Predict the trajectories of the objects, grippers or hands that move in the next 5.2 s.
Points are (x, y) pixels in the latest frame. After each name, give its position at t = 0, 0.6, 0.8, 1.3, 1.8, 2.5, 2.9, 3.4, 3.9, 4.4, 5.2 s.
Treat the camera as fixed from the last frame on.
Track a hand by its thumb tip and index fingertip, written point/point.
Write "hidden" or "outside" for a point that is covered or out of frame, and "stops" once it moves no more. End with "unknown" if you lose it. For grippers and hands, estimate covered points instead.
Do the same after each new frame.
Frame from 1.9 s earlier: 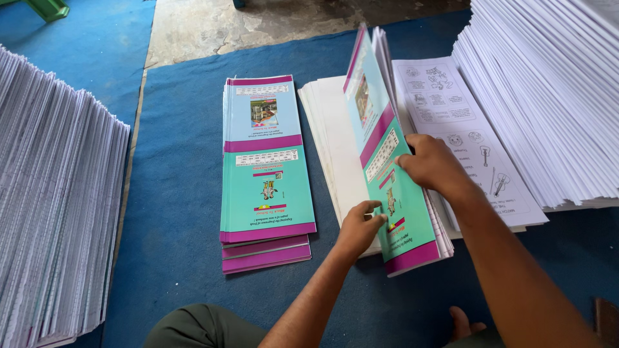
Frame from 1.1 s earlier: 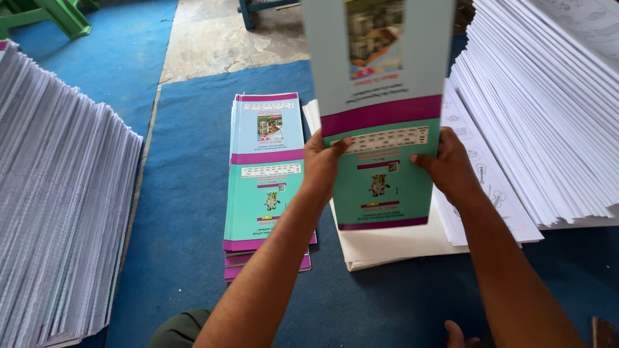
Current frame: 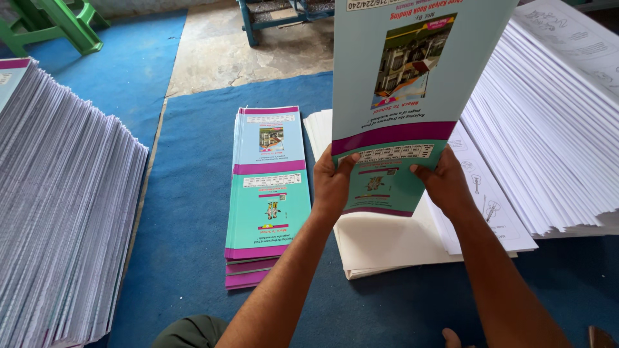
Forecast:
teal and purple notebook cover with bundled pages: (393, 134) (393, 139) (385, 127) (392, 131) (401, 141) (396, 142) (399, 143) (373, 112) (285, 134) (65, 155) outside
left hand: (356, 155)/(359, 146) (352, 181)/(353, 176) (348, 179)/(349, 175) (352, 175)/(355, 167) (368, 167)/(357, 160) (360, 167)/(362, 162) (355, 175)/(356, 174) (333, 161)/(332, 156) (253, 182)/(257, 172) (70, 211)/(93, 201) outside
right hand: (413, 167)/(420, 147) (413, 178)/(413, 164) (410, 179)/(409, 165) (415, 173)/(415, 157) (429, 170)/(437, 147) (421, 169)/(422, 153) (422, 171)/(422, 157) (408, 181)/(409, 164) (348, 212)/(343, 196) (198, 237)/(203, 207) outside

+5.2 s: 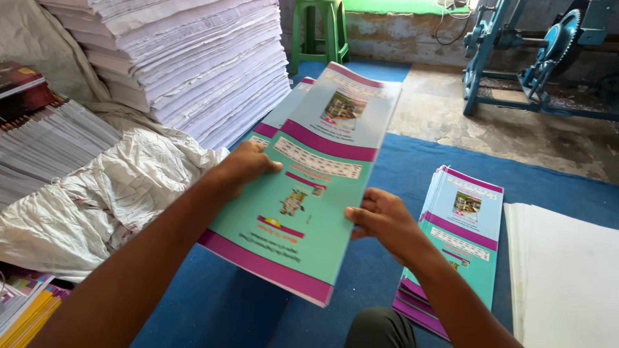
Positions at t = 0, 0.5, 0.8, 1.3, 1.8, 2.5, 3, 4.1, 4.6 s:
teal and purple notebook cover with bundled pages: (327, 144) (293, 139) stops
left hand: (281, 165)/(286, 163) (254, 153)/(251, 151) (251, 154)/(234, 141) (253, 156)/(241, 151) (251, 158)/(243, 152) (253, 159)/(244, 132) (374, 156)/(381, 140) (462, 331)/(464, 287) (468, 324)/(465, 316)
right hand: (348, 209)/(345, 198) (304, 185)/(305, 179) (297, 185)/(307, 174) (304, 185)/(331, 167) (295, 191)/(328, 178) (298, 186)/(329, 178) (385, 200)/(412, 192) outside/(546, 347) (524, 347)/outside

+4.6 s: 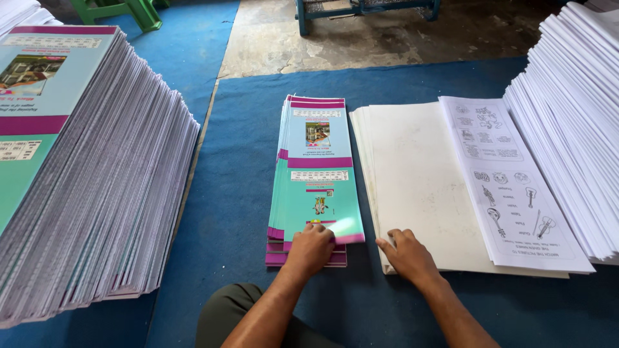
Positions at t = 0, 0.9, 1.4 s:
folded teal and purple notebook cover sheet: (320, 162) (330, 175) (338, 163)
left hand: (332, 244)/(329, 238) (344, 242)/(331, 243) (309, 223)/(309, 229)
right hand: (379, 240)/(391, 234) (385, 209)/(376, 219) (373, 229)/(375, 202)

